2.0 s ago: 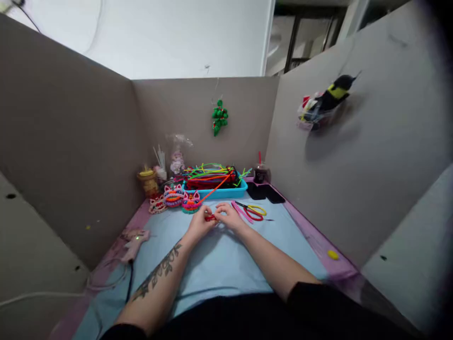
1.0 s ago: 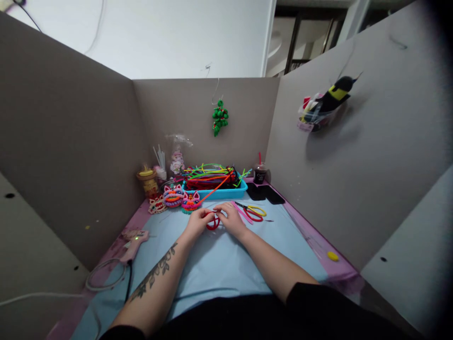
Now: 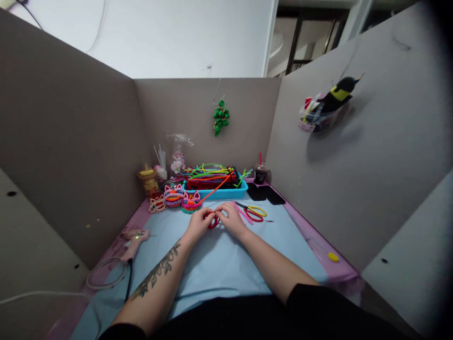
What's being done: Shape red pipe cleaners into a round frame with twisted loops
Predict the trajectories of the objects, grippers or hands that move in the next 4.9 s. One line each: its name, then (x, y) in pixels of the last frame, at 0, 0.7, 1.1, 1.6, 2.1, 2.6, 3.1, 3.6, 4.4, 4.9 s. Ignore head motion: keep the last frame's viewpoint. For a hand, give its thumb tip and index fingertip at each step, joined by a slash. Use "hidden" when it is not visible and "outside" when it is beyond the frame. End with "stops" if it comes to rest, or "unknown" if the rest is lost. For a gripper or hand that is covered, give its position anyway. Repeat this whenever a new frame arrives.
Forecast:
left hand: (214, 215)/(215, 216) (214, 216)/(216, 215) (214, 217)/(216, 215) (213, 219)/(212, 212) (216, 219)/(213, 214) (206, 207)/(205, 209) (211, 210)/(212, 214) (208, 206)/(206, 210) (211, 210)/(209, 213) (210, 210)/(209, 212)

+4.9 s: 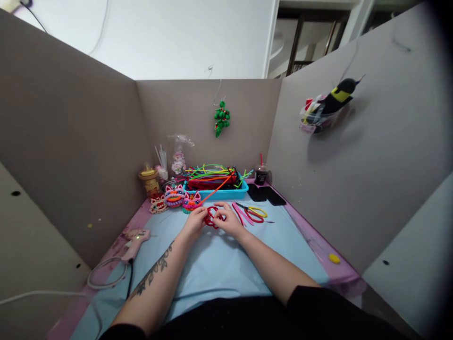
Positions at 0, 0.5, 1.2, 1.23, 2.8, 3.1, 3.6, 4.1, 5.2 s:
left hand: (210, 210)/(209, 212) (209, 208)/(208, 215) (202, 207)/(202, 209) (202, 207)/(202, 208) (202, 208)/(204, 208) (203, 209)/(207, 209) (205, 210)/(209, 210) (205, 210)/(209, 211) (215, 214)/(213, 219)
right hand: (215, 220)/(215, 221) (216, 220)/(215, 222) (226, 203)/(223, 201) (225, 204)/(222, 202) (220, 208)/(220, 207) (217, 212)/(217, 214) (216, 214)/(217, 216) (214, 216)/(219, 217) (217, 214)/(213, 212)

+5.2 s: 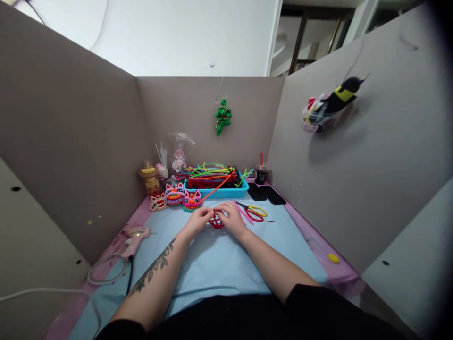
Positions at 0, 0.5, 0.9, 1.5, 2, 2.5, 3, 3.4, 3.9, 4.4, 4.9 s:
left hand: (215, 212)/(213, 217) (214, 212)/(213, 214) (213, 212)/(207, 207) (213, 214)/(207, 210) (213, 214)/(208, 210) (217, 217)/(209, 211) (214, 219)/(210, 215) (216, 218)/(212, 212) (213, 219)/(210, 214) (213, 222)/(212, 216) (216, 216)/(209, 211)

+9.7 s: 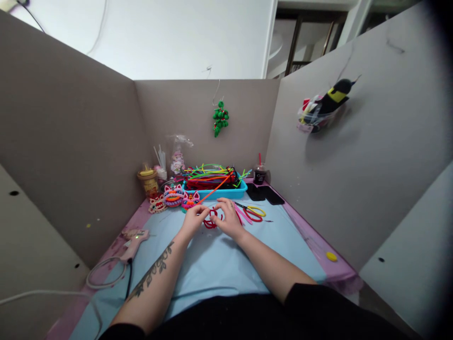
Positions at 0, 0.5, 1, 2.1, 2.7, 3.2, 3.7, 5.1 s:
red pipe cleaner frame: (212, 219) (213, 216) (206, 205) (207, 206) (215, 214) (212, 219) (213, 217) (211, 210)
left hand: (210, 210)/(209, 212) (211, 211)/(210, 213) (198, 202)/(197, 204) (199, 205)/(198, 206) (212, 212)/(211, 214) (211, 213)/(206, 201) (212, 212)/(209, 205) (204, 208)/(203, 204)
right hand: (213, 217)/(214, 210) (214, 214)/(216, 218) (225, 205)/(224, 201) (222, 208)/(221, 204) (218, 212)/(217, 215) (217, 216)/(217, 220) (218, 216)/(216, 219) (218, 208)/(221, 209)

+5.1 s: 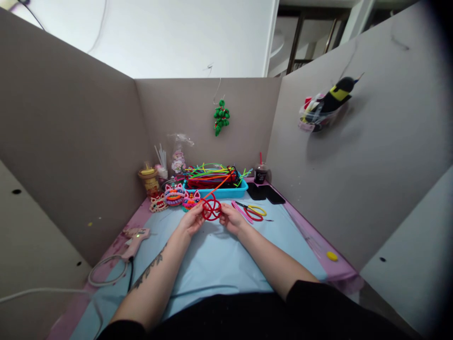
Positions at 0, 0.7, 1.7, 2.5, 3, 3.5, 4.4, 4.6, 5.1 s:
red pipe cleaner frame: (212, 209) (212, 208) (212, 207) (210, 207) (216, 211) (215, 211) (215, 219) stops
left hand: (204, 207)/(204, 203) (204, 207)/(205, 204) (205, 207)/(202, 207) (203, 207)/(201, 204) (213, 212)/(209, 210) (214, 213)/(210, 211) (213, 213)/(206, 209) stops
right hand: (219, 207)/(221, 208) (220, 205)/(221, 207) (222, 205)/(223, 207) (221, 204)/(221, 198) (216, 213)/(215, 214) (218, 211)/(217, 214) (215, 216)/(209, 213) stops

